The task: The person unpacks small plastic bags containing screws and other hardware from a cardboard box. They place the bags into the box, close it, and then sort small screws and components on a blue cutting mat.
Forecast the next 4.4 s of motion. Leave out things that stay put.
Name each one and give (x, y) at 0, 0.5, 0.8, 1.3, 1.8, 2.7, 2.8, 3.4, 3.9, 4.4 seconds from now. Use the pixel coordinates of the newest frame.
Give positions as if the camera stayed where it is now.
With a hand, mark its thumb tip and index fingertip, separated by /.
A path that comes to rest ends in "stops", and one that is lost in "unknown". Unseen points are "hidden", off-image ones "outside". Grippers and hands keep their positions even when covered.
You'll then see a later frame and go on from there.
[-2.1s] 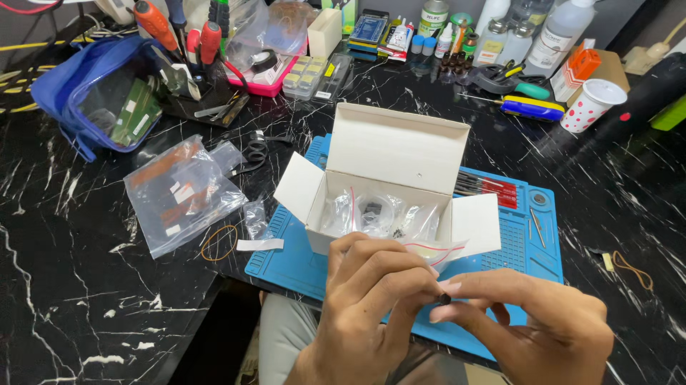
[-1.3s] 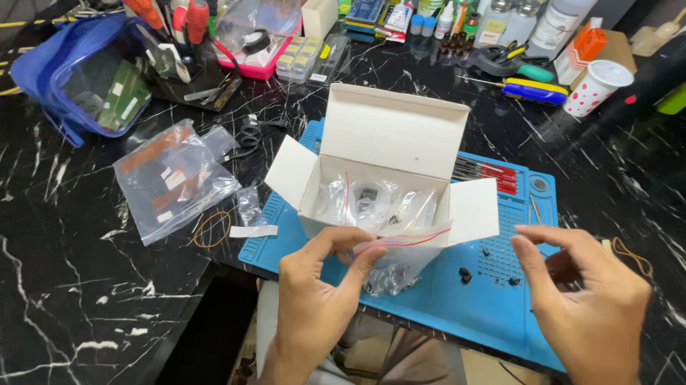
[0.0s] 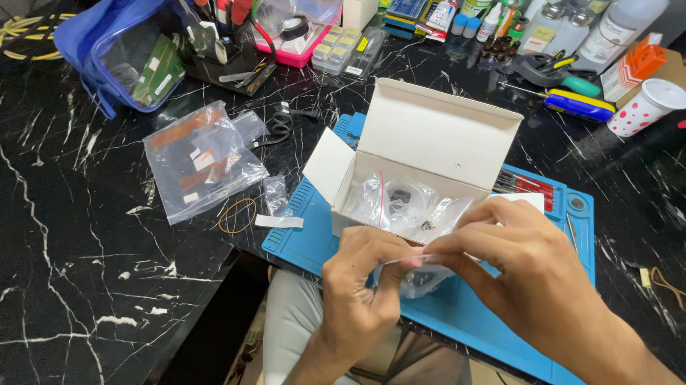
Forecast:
red-striped zip bag of black components: (420, 276) (417, 280) (426, 272) (424, 271) (418, 279) (453, 227) (502, 161) (370, 157) (370, 199) (353, 180)
left hand: (410, 250)/(416, 267) (430, 266)/(433, 263) (420, 251)/(434, 260) (408, 249)/(413, 262) (408, 255)/(420, 272) (429, 241)/(402, 187) (425, 239)/(382, 188) (455, 245)/(393, 216) (451, 248)/(400, 202) (364, 213)/(372, 183)
right hand: (439, 255)/(428, 254) (435, 265)/(449, 269) (444, 269)/(456, 271) (445, 268)/(463, 263) (427, 275)/(453, 281) (492, 205)/(477, 221) (541, 133)/(526, 163) (390, 129)/(368, 151) (404, 179)/(351, 195) (358, 172)/(350, 166)

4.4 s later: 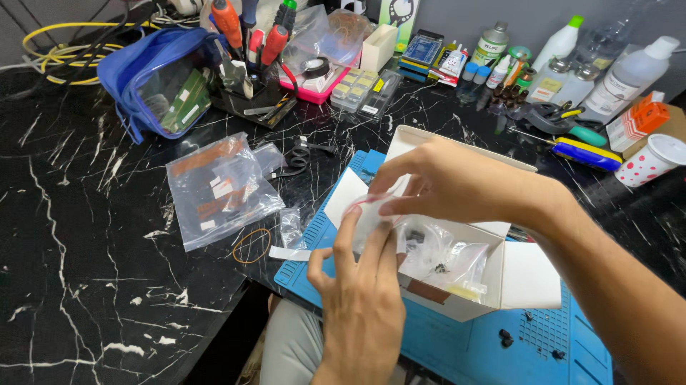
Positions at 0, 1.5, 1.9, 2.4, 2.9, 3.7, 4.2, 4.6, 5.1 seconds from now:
white cardboard box: (434, 252) (439, 246) stops
red-striped zip bag of black components: (375, 222) (382, 214) (386, 207) (388, 220) (386, 216) (384, 215) (391, 211) (391, 225) (409, 246)
left hand: (385, 256)/(393, 226) (361, 204)/(362, 207) (363, 200)/(363, 199) (381, 228)/(373, 215) (366, 221)/(376, 211) (364, 218)/(371, 215) (368, 219)/(410, 191) (411, 265)/(393, 263) (417, 247)/(391, 246)
right hand: (380, 214)/(372, 207) (391, 180)/(384, 185) (409, 185)/(418, 169) (423, 246)/(382, 256) (461, 268)/(409, 271) (464, 278)/(411, 273) (479, 268)/(403, 250) (472, 257)/(392, 256) (491, 263)/(418, 257)

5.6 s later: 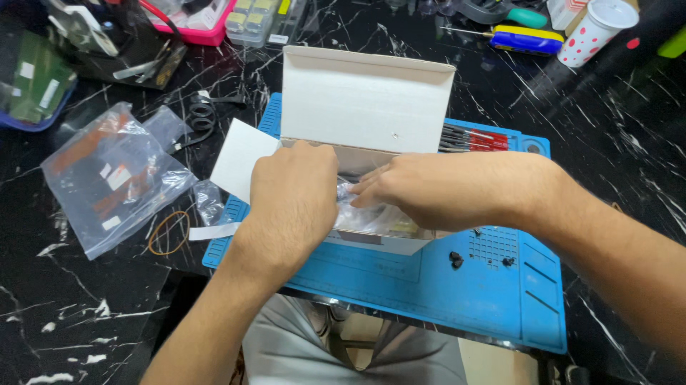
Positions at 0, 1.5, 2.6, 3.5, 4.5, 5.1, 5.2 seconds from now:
red-striped zip bag of black components: hidden (296, 165) (272, 171) hidden hidden hidden hidden
barcode zip bag of black parts: (313, 196) (313, 196) (313, 196) (336, 204) (346, 196) (329, 194) (327, 195)
left hand: (310, 186)/(320, 185) (291, 176)/(277, 170) (258, 201)/(266, 184) (304, 201)/(314, 192) (342, 213)/(333, 199) (291, 175)/(311, 185) (293, 166)/(307, 171)
right hand: (423, 205)/(360, 223) (304, 149)/(320, 149) (341, 185)/(326, 174) (356, 184)/(360, 198) (371, 198)/(357, 197) (364, 199)/(348, 180) (360, 182)/(348, 178)

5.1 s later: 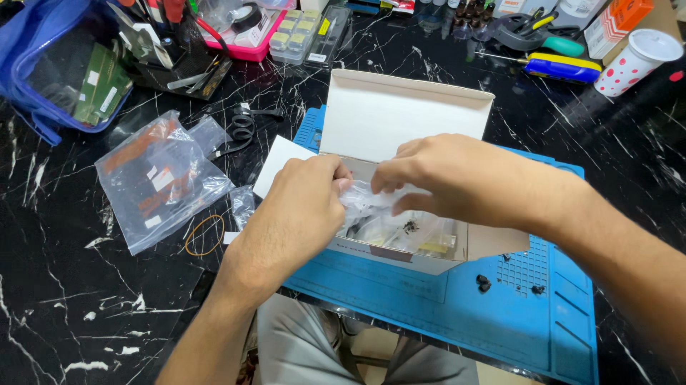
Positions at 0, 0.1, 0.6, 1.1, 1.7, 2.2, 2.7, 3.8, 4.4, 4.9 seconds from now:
barcode zip bag of black parts: (362, 209) (361, 209) (365, 185) (363, 183) (363, 182) (378, 175) (435, 181) (489, 202) (469, 198) (486, 211)
left hand: (328, 188)/(345, 198) (331, 179)/(343, 184) (329, 154)/(320, 183) (326, 153)/(316, 183) (324, 150)/(317, 183) (333, 127)/(340, 159) (421, 282)/(407, 214) (444, 315)/(428, 275) (436, 304)/(425, 272) (418, 292)/(423, 265)
right hand: (396, 215)/(381, 196) (394, 199)/(382, 194) (367, 128)/(366, 130) (365, 125)/(364, 126) (372, 121)/(369, 122) (401, 101)/(403, 102) (452, 96)/(445, 80) (571, 99)/(567, 79) (526, 103)/(526, 92) (593, 121)/(588, 93)

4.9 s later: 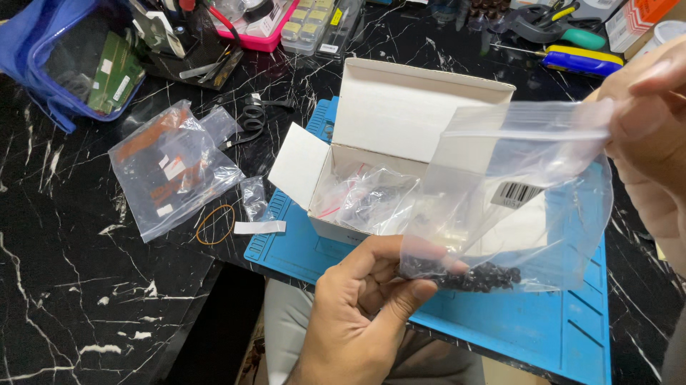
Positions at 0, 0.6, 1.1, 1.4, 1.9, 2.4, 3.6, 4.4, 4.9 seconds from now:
barcode zip bag of black parts: (504, 201) (438, 216) (417, 153) (481, 113) (390, 184) (375, 205) hidden hidden hidden
left hand: (433, 280)/(438, 254) (410, 221)/(398, 201) (398, 189)/(386, 163) (404, 228)/(408, 231) (372, 216)/(348, 209) (369, 212)/(350, 212) (386, 200)/(367, 181) (354, 176)/(362, 165) (346, 173)/(359, 168)
right hand: (619, 111)/(614, 81) (457, 216)/(415, 195) (418, 153)/(424, 159) (491, 101)/(454, 102) (408, 171)/(411, 164) (390, 208)/(401, 210) (399, 168)/(390, 173) (392, 165)/(388, 171) (402, 153)/(391, 158)

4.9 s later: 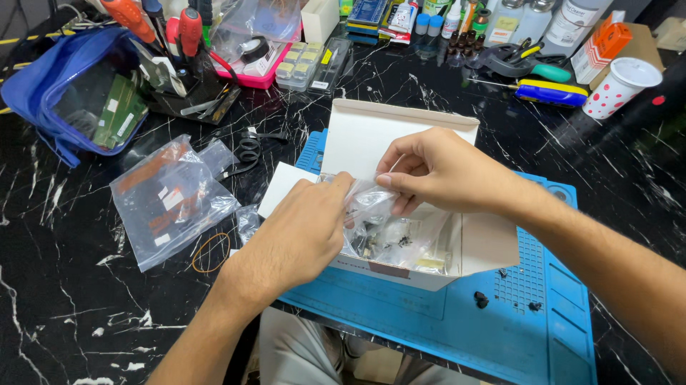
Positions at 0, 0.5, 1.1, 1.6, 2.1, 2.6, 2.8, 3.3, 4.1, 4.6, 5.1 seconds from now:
red-striped zip bag with a few tiny parts: (373, 203) (415, 186) (451, 204) (458, 227) (456, 238) (465, 244) (471, 244) (463, 255) (443, 267) (492, 301) (487, 299)
left hand: (335, 203)/(348, 198) (340, 218)/(348, 220) (397, 227)/(378, 194) (421, 205)/(430, 207) (451, 196)/(443, 211) (465, 176)/(462, 169) (461, 180)/(467, 167) (451, 171)/(459, 166) (413, 240)/(459, 234) (479, 283)/(482, 283) (485, 276)/(492, 274)
right hand: (386, 185)/(377, 189) (433, 163)/(427, 166) (476, 174)/(462, 182) (483, 200)/(470, 201) (512, 190)/(441, 201) (473, 270)/(467, 294) (478, 262)/(448, 293) (479, 279)/(458, 308) (533, 250)/(501, 241) (495, 290)/(496, 272) (569, 239)/(551, 245)

